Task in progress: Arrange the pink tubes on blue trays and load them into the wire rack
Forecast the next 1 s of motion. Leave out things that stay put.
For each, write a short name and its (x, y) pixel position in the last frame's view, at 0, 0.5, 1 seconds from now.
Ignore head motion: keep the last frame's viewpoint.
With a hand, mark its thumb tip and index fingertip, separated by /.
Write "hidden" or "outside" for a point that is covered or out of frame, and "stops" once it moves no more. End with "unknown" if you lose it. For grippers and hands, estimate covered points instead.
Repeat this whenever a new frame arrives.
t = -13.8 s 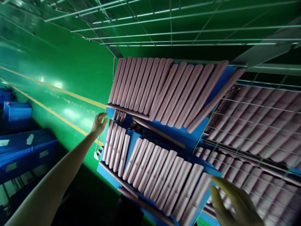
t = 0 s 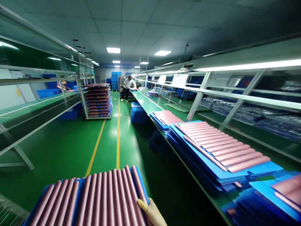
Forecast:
blue tray of pink tubes: (89, 210) (129, 154) (136, 116)
right hand: (139, 198)/(140, 198) (158, 143)/(156, 147) (158, 114)/(158, 118)

